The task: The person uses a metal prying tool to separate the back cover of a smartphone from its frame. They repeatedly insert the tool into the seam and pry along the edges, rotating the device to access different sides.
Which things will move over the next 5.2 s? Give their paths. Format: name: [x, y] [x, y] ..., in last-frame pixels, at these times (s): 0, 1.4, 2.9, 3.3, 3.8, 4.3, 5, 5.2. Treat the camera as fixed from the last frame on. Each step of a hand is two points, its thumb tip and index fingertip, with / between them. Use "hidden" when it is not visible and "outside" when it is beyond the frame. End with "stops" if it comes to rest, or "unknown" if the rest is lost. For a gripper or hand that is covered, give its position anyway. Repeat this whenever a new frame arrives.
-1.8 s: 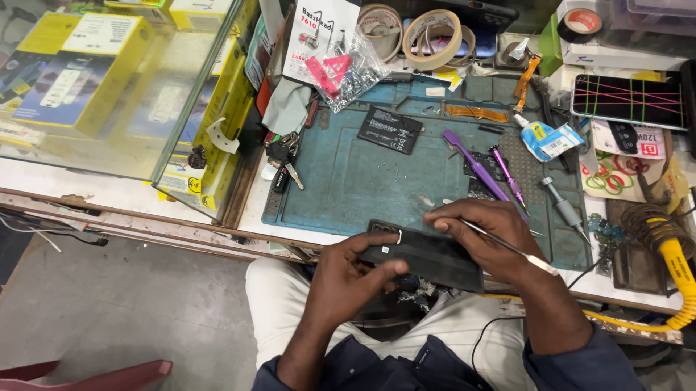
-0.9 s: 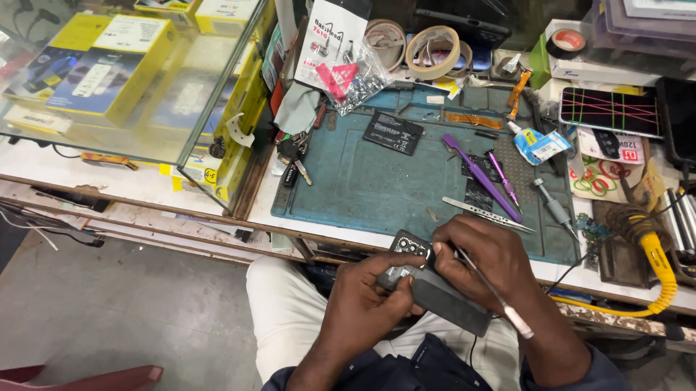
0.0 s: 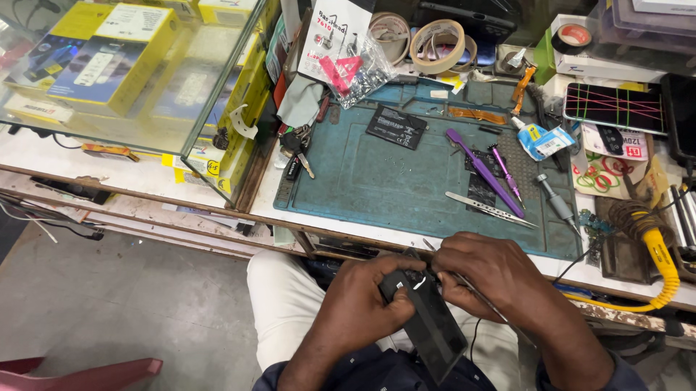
black smartphone: [426, 320] [428, 344] [421, 314] [423, 313] [420, 309] [417, 309] [423, 320] [421, 318]
metal prying tool: [478, 295] [462, 335] [484, 304] [471, 316] [508, 299] [499, 238] [538, 192] hidden
left hand: [406, 291]/[419, 266] [403, 330]/[414, 265] [393, 294]/[405, 241] [399, 299]/[408, 244] [398, 282]/[406, 254] [393, 278]/[401, 263] [398, 286]/[409, 267] [396, 286]/[406, 268]
right hand: [447, 284]/[445, 270] [433, 311]/[443, 293] [434, 285]/[433, 275] [434, 288]/[441, 277] [460, 256]/[462, 245] [456, 218]/[454, 208] [527, 200]/[545, 196] [513, 200]/[524, 185]

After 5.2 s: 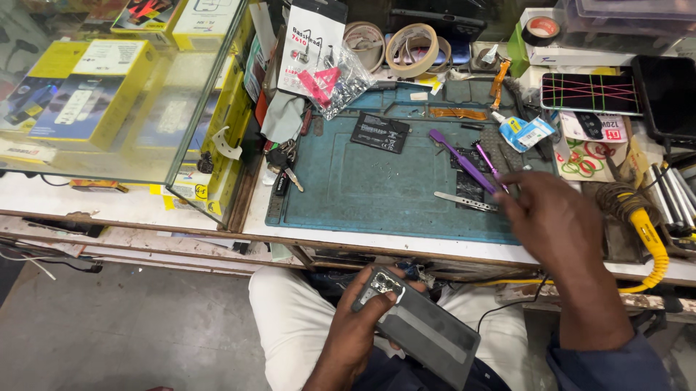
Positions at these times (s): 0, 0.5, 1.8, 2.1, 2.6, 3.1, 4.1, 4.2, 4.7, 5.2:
black smartphone: [419, 326] [403, 311] [408, 228] stops
metal tweezers: [474, 203] [504, 205] [466, 216] [466, 212] [453, 200] [444, 201] [436, 183] stops
left hand: [391, 296]/[399, 277] [371, 282]/[378, 263] [371, 250]/[355, 210] [379, 242]/[368, 214] [366, 238]/[364, 213] [368, 239]/[370, 212] [381, 241]/[373, 201] stops
right hand: [496, 200]/[506, 184] [495, 209]/[507, 200] [442, 214]/[440, 202] [441, 213]/[438, 198] [438, 212]/[436, 200] [440, 215]/[432, 197] [430, 208]/[432, 203] [430, 210]/[432, 205] stops

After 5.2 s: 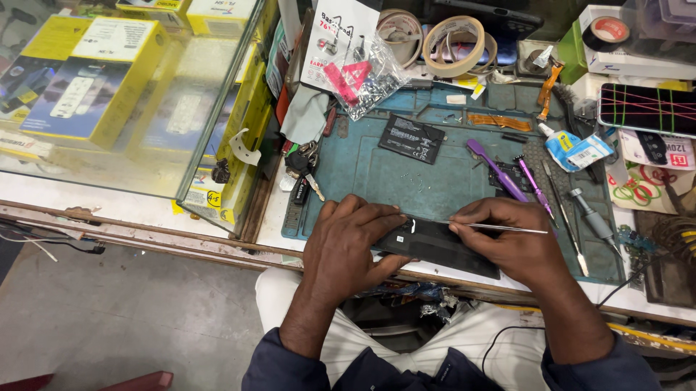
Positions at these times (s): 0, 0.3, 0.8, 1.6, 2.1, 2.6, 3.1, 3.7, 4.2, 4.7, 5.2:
metal tweezers: [489, 226] [493, 226] [491, 228] [484, 229] [489, 229] [491, 227] [487, 230] [487, 226] [486, 228] [484, 230] [512, 226]
right hand: [457, 231]/[463, 227] [458, 231]/[463, 226] [457, 233]/[461, 227] [456, 234]/[461, 229] [456, 234]/[462, 227] [458, 230]/[463, 226] [456, 235]/[461, 229] [457, 230]/[462, 226] [455, 232]/[461, 227] [455, 233]/[462, 230] [470, 220]/[477, 215]

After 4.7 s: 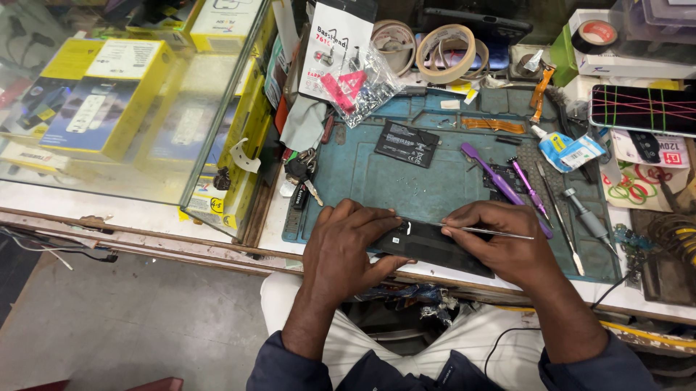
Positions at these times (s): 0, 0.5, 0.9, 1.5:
metal tweezers: [478, 230] [505, 226] stops
left hand: [405, 264]/[396, 220] [411, 272]/[395, 225] [411, 267]/[395, 216] [436, 307]/[416, 327]
right hand: [450, 234]/[457, 230] [465, 221]/[471, 215] [472, 214]/[479, 204] [466, 212]/[475, 206]

